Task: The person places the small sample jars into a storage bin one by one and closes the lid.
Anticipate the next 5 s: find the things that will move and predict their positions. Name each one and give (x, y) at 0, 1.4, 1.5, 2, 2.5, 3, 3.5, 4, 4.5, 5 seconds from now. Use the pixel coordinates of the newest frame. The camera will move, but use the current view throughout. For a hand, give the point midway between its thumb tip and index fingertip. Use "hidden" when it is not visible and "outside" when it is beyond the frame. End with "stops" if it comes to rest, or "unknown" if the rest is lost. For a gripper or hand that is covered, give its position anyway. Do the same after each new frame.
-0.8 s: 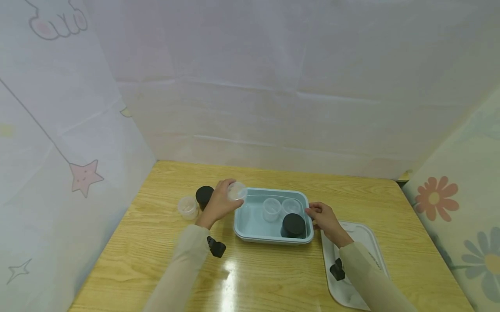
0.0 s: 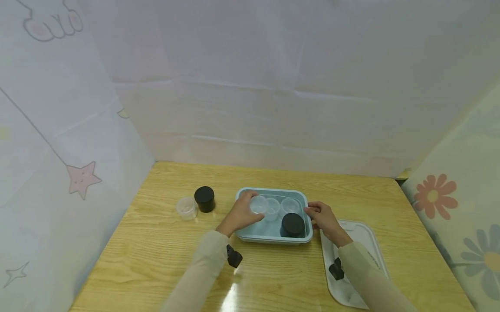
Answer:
small clear plastic jar: (259, 206) (268, 221) (268, 221) (270, 223) stops
left hand: (266, 205) (276, 223) (276, 223) (279, 225) (279, 226) (279, 226) (276, 224) (273, 220) (261, 209) (246, 205)

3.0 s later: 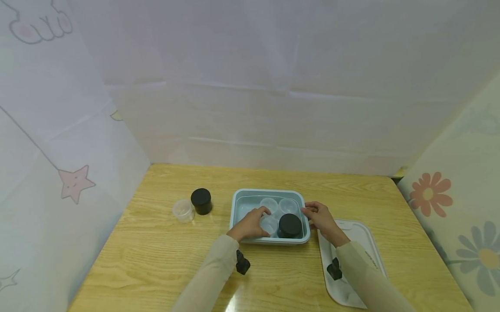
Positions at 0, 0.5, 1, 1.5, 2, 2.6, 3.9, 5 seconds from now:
left hand: (276, 227) (274, 225) (270, 221) (259, 210) (243, 206) (217, 205) (190, 204) (189, 207)

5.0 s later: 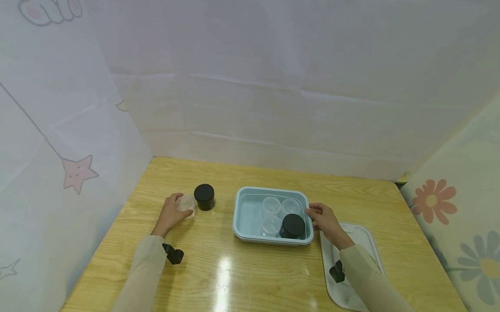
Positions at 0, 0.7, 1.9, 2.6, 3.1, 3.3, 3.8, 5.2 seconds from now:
small clear plastic jar: (186, 205) (187, 204) (197, 200) (216, 197) (230, 190) (235, 188) (247, 188) (250, 198)
left hand: (191, 203) (193, 203) (204, 197) (223, 195) (238, 188) (243, 186) (255, 186) (257, 197)

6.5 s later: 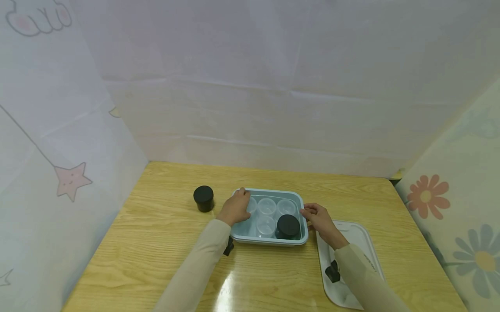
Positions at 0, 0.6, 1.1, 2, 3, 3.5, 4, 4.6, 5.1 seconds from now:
small black jar: (204, 198) (204, 198) (204, 198) (204, 198) (205, 199) (204, 198) (205, 199) (208, 196) (215, 193)
left hand: (255, 204) (254, 203) (250, 199) (224, 191) (211, 191) stops

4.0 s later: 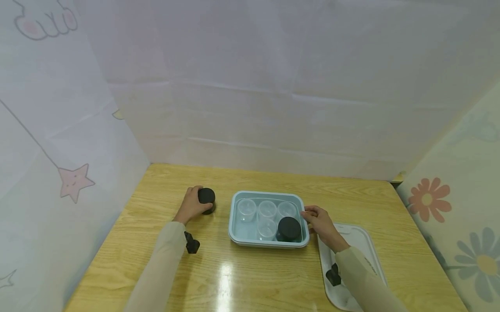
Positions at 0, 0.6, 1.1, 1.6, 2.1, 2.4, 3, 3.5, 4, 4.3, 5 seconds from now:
small black jar: (206, 200) (210, 197) (216, 193) (223, 189) (231, 190) (236, 193) (244, 207) (247, 217) (247, 221) stops

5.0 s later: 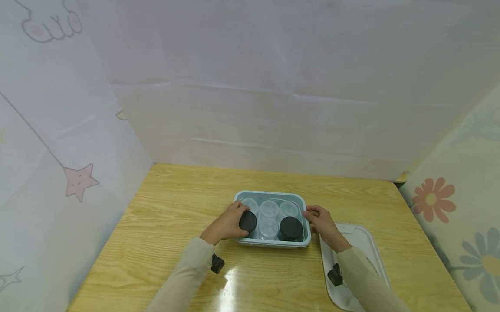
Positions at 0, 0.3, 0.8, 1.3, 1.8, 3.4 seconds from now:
left hand: (255, 222) (255, 223) (256, 225) (256, 223) (253, 219) (305, 279)
right hand: (310, 212) (310, 212) (310, 212) (310, 212) (310, 212) (366, 221)

